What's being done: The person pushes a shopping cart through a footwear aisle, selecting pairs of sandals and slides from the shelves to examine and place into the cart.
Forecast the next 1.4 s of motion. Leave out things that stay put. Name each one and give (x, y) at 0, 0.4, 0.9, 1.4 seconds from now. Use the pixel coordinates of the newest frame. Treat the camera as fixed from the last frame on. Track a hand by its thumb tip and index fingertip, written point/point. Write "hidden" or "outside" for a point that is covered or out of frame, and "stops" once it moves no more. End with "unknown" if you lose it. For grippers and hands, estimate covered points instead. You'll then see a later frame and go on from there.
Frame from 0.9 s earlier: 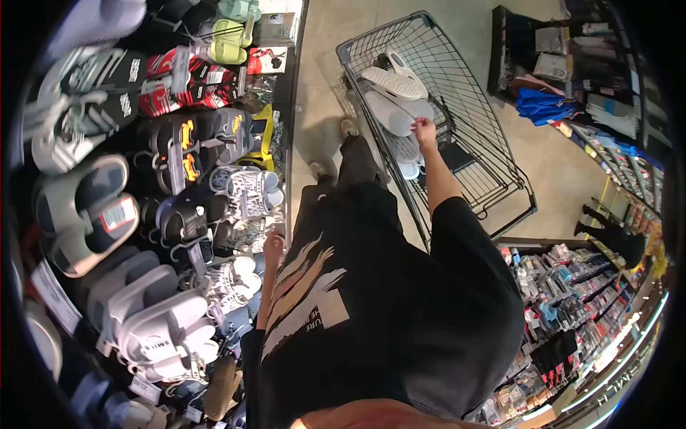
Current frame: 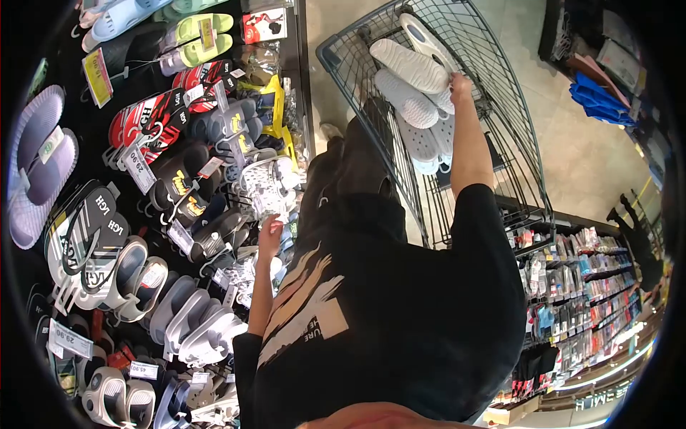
pair of cream-white slides: (417, 58) (421, 72) (419, 127) (296, 314)
left hand: (281, 225)/(279, 214) (279, 216)/(279, 206) (293, 207)/(294, 197) (282, 279)/(274, 279)
right hand: (452, 69)/(449, 69) (452, 78)/(444, 78) (472, 131)/(452, 122) (341, 327)/(325, 323)

